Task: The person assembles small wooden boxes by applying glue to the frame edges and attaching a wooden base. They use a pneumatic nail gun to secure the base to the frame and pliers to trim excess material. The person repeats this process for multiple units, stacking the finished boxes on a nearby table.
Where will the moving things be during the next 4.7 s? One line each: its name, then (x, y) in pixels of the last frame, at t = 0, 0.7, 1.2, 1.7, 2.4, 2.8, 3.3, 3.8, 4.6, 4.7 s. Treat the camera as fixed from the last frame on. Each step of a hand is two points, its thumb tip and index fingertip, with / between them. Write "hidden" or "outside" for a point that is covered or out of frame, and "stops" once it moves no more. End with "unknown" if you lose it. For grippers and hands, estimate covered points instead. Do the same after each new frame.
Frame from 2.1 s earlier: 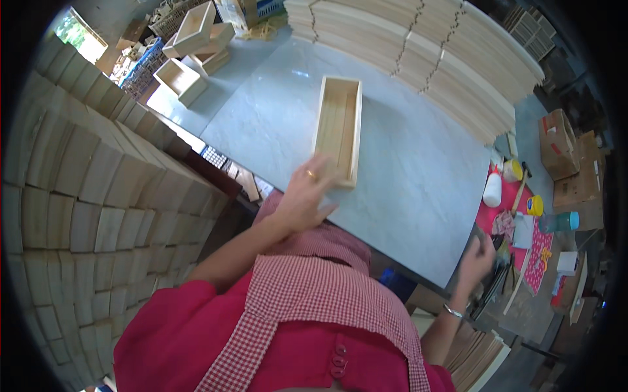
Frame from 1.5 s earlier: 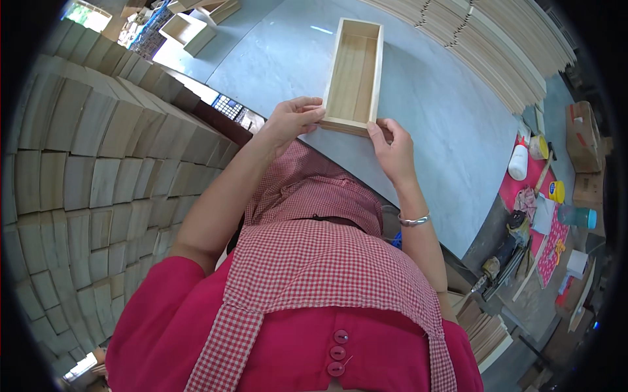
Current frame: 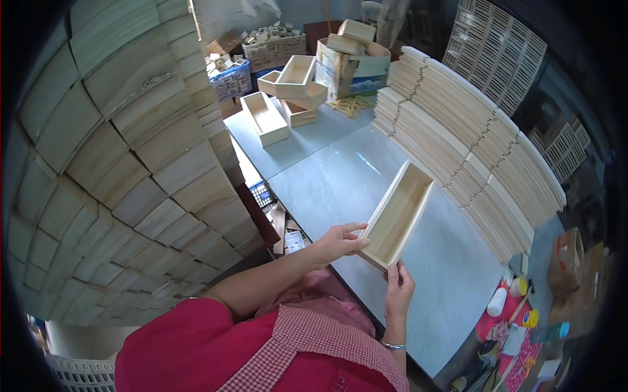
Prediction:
long open wooden box: (397, 216) (290, 54) (291, 64) (299, 64) stops
empty white and blue F15 nail carton: (514, 340) (514, 340) (514, 340) (514, 340) (514, 340) (514, 340) (514, 340) (507, 336) (536, 337) (534, 340)
left hand: (367, 241)/(366, 226) (298, 63)/(291, 67) (300, 64)/(294, 88) (371, 139)/(370, 144) (479, 344)/(474, 336) (499, 352)/(498, 346) (495, 346)/(496, 344) (493, 353)/(500, 348) (485, 359)/(482, 347) (490, 359)/(493, 346)
right hand: (394, 263)/(391, 257) (389, 269)/(398, 262) (400, 289)/(406, 283) (395, 286)/(399, 286) (379, 288)/(385, 286) (470, 370)/(472, 368) (488, 383)/(488, 382) (499, 346)/(494, 353) (532, 352)/(526, 353) (528, 355)/(523, 355)

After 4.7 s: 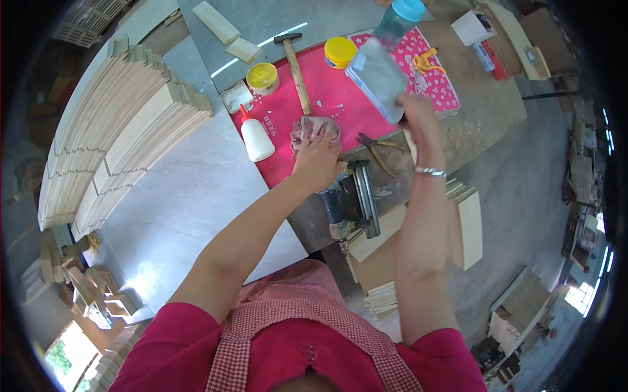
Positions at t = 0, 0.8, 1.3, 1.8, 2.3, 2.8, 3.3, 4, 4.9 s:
empty white and blue F15 nail carton: (378, 79) (201, 172) (190, 262) (212, 287) hidden hidden hidden hidden hidden
full white and blue nail carton: (484, 57) (484, 57) (484, 57) (484, 57) (484, 57) (484, 57) (484, 57) (478, 54) (371, 105)
left hand: (348, 163)/(337, 142) (191, 190)/(193, 179) (197, 273)/(201, 267) (216, 288)/(216, 285) (191, 303)/(198, 307) (324, 129)/(323, 132) (388, 119)/(389, 97) (389, 120)/(389, 98) (313, 130)/(312, 117)
right hand: (397, 95)/(392, 101) (220, 159)/(226, 173) (186, 245)/(189, 235) (215, 253)/(218, 245) (230, 251)/(233, 246) (405, 164)/(406, 162) (479, 77)/(491, 73) (472, 63)/(484, 64) (369, 118)/(381, 113)

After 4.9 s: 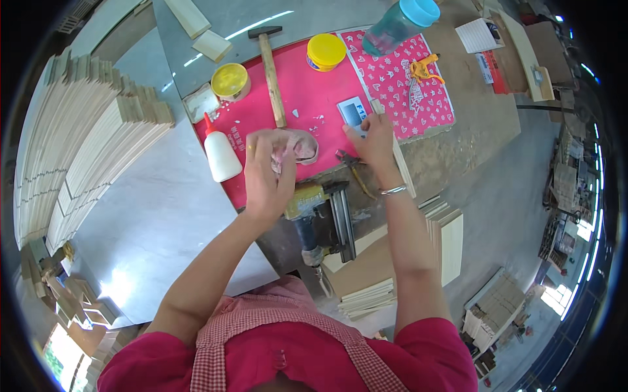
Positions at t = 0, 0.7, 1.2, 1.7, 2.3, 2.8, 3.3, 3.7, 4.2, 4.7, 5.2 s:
full white and blue nail carton: (354, 116) (351, 111) (359, 123) (354, 133) stops
crumpled pink rag: (297, 149) (297, 149) (297, 149) (297, 149) (297, 149) (297, 149) (297, 149) (296, 127) (158, 306) (100, 268) (101, 278)
left hand: (284, 152)/(282, 137) (233, 269)/(232, 258) (226, 274)/(227, 265) (253, 297)/(266, 286) (261, 305)/(270, 292) (261, 302)/(266, 287) (259, 294)/(268, 278) (243, 299)/(240, 291) (192, 312)/(184, 306) (187, 314)/(185, 313) (195, 312)/(192, 309)
right hand: (350, 129)/(365, 124) (352, 125)/(367, 108) (400, 119)/(416, 112) (340, 292)/(339, 299) (281, 291)/(286, 294) (285, 281)/(291, 284) (277, 284)/(283, 280) (280, 120)/(285, 99) (170, 314)/(157, 314) (105, 272)/(101, 268) (114, 285)/(105, 283)

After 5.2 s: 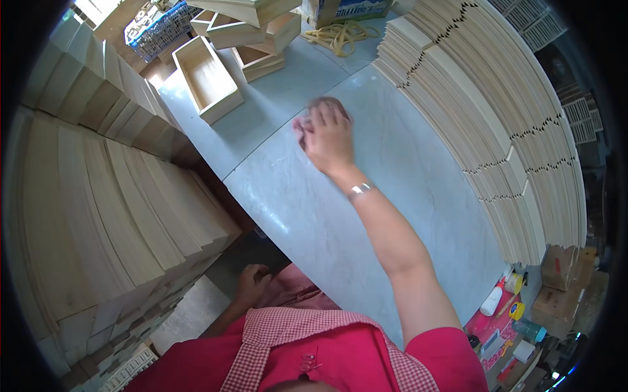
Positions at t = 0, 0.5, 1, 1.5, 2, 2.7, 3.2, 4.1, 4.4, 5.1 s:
crumpled pink rag: (320, 120) (359, 81) (351, 102) (331, 135) (347, 267) (371, 310) (409, 330) (377, 273) (469, 287) (469, 223)
left hand: (271, 280)/(267, 272) (262, 278)/(258, 273) (260, 270)/(257, 264) (258, 271)/(255, 262) (254, 288)/(251, 280) (251, 272)/(249, 263) (258, 258)/(258, 250) (280, 263)/(280, 273) (299, 247)/(295, 257) (343, 263)/(348, 250)
right hand: (304, 146)/(305, 124) (345, 84)/(354, 70) (335, 110)/(339, 95) (319, 135)/(311, 136) (333, 275)/(337, 251) (358, 315)/(360, 301) (394, 329)/(408, 322) (360, 279)/(369, 269) (466, 279)/(477, 276) (465, 212)/(471, 212)

